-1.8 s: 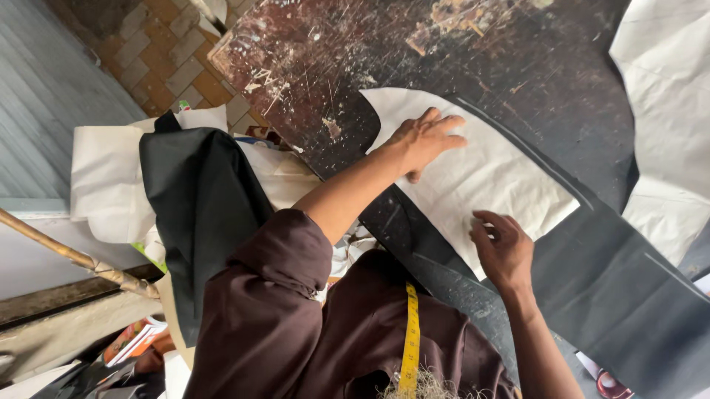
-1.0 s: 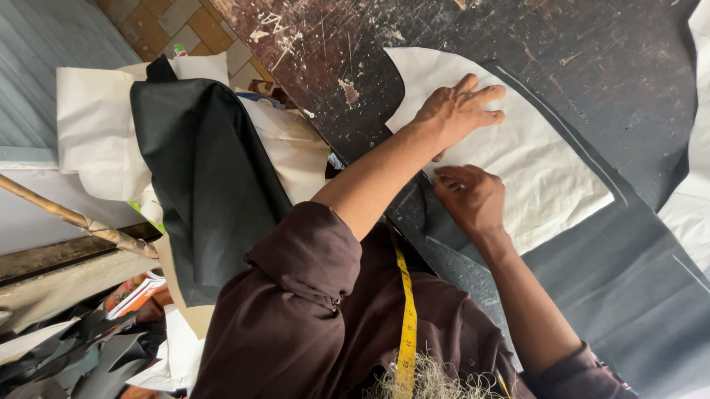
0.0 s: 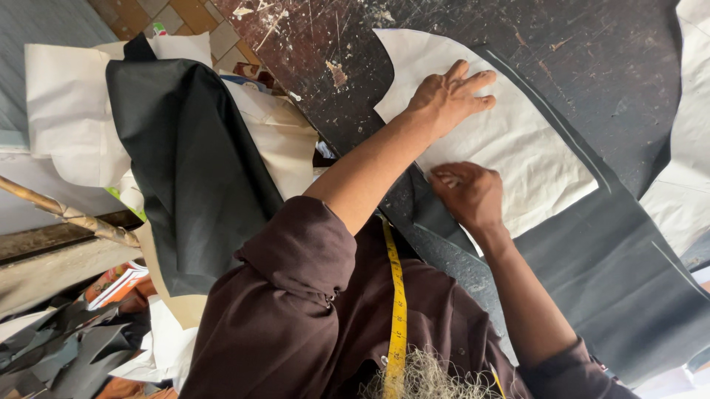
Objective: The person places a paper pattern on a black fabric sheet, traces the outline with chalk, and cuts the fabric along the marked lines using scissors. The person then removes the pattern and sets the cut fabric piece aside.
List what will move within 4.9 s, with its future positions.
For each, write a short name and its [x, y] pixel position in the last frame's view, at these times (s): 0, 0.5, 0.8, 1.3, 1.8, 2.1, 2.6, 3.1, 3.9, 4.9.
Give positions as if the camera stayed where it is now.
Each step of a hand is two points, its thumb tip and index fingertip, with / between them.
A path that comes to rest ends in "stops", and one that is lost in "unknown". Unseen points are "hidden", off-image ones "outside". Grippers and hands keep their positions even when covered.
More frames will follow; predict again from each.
small pale tailor's chalk: [439, 180] [480, 238] [458, 219] [493, 261] [454, 219] [437, 186] [424, 152] [491, 186] [594, 208] [586, 205]
left hand: [433, 104]/[484, 98] [426, 106]/[490, 97] [430, 108]/[492, 94] [415, 131]/[489, 95] [412, 131]/[485, 96] [414, 141]/[487, 96] [418, 140]/[486, 100] [490, 134]/[509, 133] [507, 232]/[587, 184] [505, 235]/[602, 178]
right hand: [433, 176]/[436, 169] [475, 236]/[478, 230] [457, 216]/[458, 210] [500, 256]/[502, 253] [456, 221]/[459, 208] [437, 187]/[444, 178] [424, 158]/[434, 145] [486, 190]/[498, 181] [595, 210]/[603, 206] [583, 207]/[597, 202]

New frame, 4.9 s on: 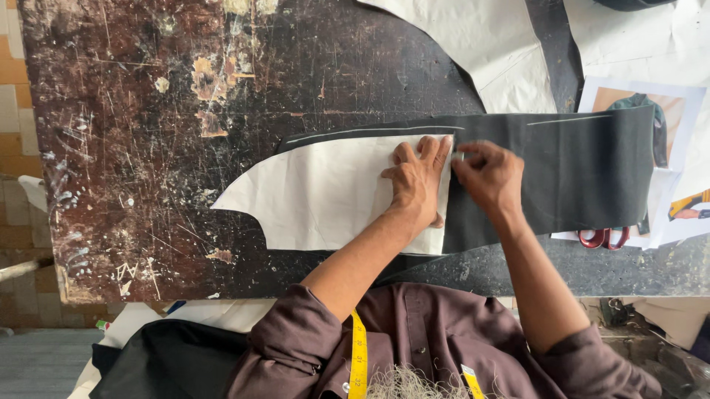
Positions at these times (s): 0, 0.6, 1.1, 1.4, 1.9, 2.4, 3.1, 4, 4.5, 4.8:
small pale tailor's chalk: [457, 157] [446, 250] [366, 190] [315, 172] [289, 145] [282, 125] [415, 155] [325, 251] [325, 249] [331, 262]
left hand: [434, 231]/[445, 134] [436, 232]/[442, 134] [432, 236]/[423, 171] [433, 226]/[416, 171] [426, 225]/[411, 171] [428, 222]/[414, 172] [428, 223]/[407, 184] [307, 214]/[322, 180] stops
right hand: [456, 162]/[462, 147] [446, 253]/[452, 242] [370, 198]/[373, 182] [317, 178]/[315, 164] [290, 148]/[293, 136] [284, 127]/[286, 113] [417, 158]/[422, 150] [325, 256]/[326, 244] [324, 253]/[327, 241] [332, 269]/[336, 266]

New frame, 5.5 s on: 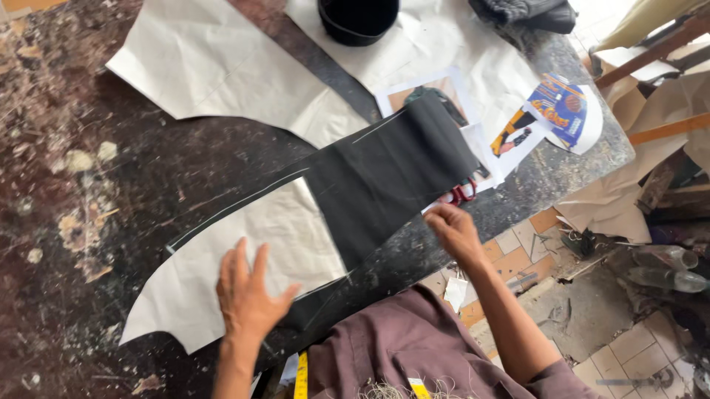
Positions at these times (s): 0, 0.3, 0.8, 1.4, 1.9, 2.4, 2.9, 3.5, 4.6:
white paper pattern with pointed tip: [235, 266] [235, 266] [235, 266] [253, 265] [234, 260] [188, 184] [172, 175] stops
small pale tailor's chalk: [433, 203] [500, 155] hidden hidden hidden hidden [420, 165] [282, 240] [287, 237]
round black cap: [358, 17] [358, 17] [358, 17] [358, 17] [346, 20] [197, 91] [173, 123] stops
left hand: [298, 288]/[265, 244] [351, 260]/[295, 229] [317, 250]/[279, 232] [265, 246]/[237, 220] [236, 240]/[204, 204] [122, 120]/[101, 100] [230, 255]/[226, 247] [279, 254]/[271, 231] [276, 254]/[266, 231]
right hand: [431, 218]/[426, 219] [498, 156]/[503, 148] [467, 131]/[482, 126] [439, 105]/[445, 77] [372, 54]/[375, 27] [271, 119]/[247, 77] [423, 166]/[416, 154] [289, 242]/[282, 234] [287, 237]/[286, 224]

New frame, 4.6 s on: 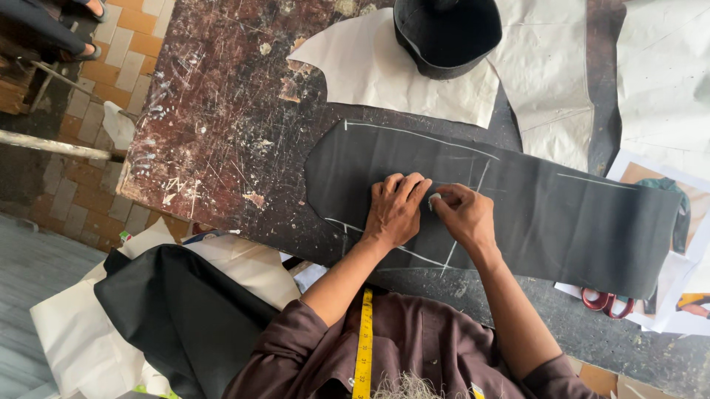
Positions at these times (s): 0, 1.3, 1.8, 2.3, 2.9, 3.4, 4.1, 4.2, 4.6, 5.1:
printed photo sheet of green jacket: [660, 199] [660, 199] [660, 199] [475, 185] [298, 171] [302, 177] [295, 171] stops
left hand: [415, 204]/[428, 181] [429, 202]/[443, 181] [415, 205]/[429, 184] [424, 208]/[409, 159] [261, 167]/[226, 129] [327, 169]/[326, 130] stops
right hand: [435, 200]/[442, 189] [662, 291]/[684, 299] unknown

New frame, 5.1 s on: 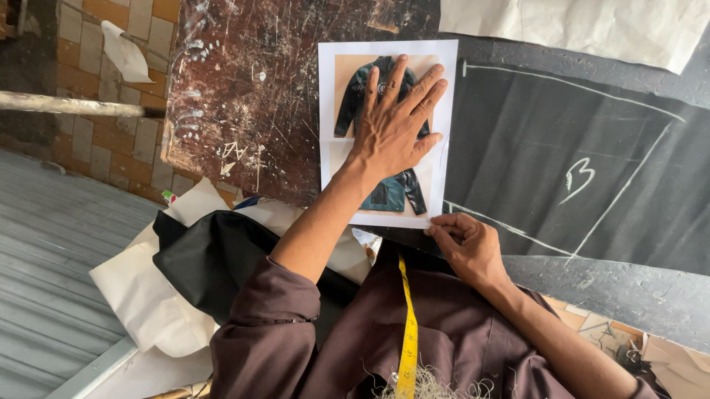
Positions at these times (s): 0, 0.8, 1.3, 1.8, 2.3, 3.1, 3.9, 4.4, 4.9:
small pale tailor's chalk: hidden [509, 173] [478, 81] [464, 70] [447, 192] outside stops
printed photo sheet of green jacket: [386, 134] [385, 136] [386, 134] [386, 134] [386, 134] [362, 125] [350, 120] stops
red-handled scissors: outside outside outside outside outside outside [673, 354] [599, 363] [565, 312]
left hand: [439, 139]/[443, 80] [437, 139]/[442, 82] [438, 141]/[442, 84] [437, 142]/[442, 84] [439, 156]/[440, 86] [483, 151]/[494, 104] [590, 187]/[609, 156] [581, 188]/[620, 147] [581, 190]/[617, 148]
right hand: [435, 230]/[434, 224] [503, 179]/[505, 159] [478, 77]/[479, 72] [463, 67]/[471, 61] [444, 187]/[449, 179] outside unknown

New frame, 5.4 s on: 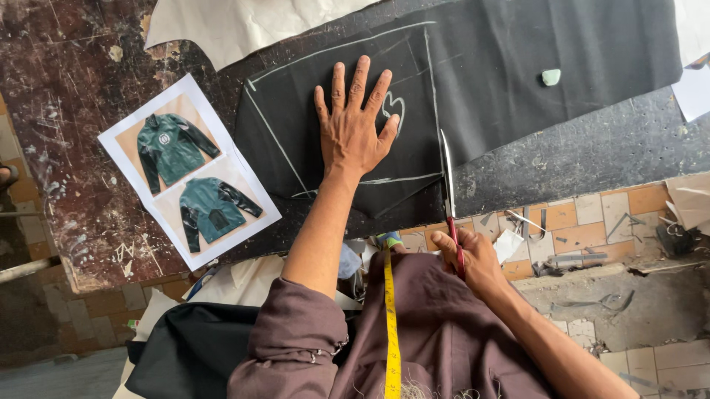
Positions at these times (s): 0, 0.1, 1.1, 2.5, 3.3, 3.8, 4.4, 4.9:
black fabric sheet: [457, 91] [457, 91] [457, 91] [457, 91] [592, 76] [568, 89] stops
black fabric piece marked B: hidden hidden hidden hidden [363, 127] [366, 121] [351, 113] [351, 113]
red-handled scissors: [451, 216] [450, 216] [446, 154] [434, 90] [527, 55] [568, 24] outside outside
left hand: [394, 118]/[387, 70] [394, 117]/[387, 70] [392, 113]/[387, 72] [390, 108]/[374, 64] [412, 100]/[395, 80] [411, 74]/[375, 68] [403, 86]/[345, 67] [402, 85]/[344, 67]
right hand: [436, 234]/[443, 253] [436, 234]/[443, 254] [433, 169]/[444, 199] [422, 96]/[433, 131] [504, 71]/[517, 99] [574, 27]/[601, 49] [521, 14]/[546, 9] [518, 26]/[538, 10]

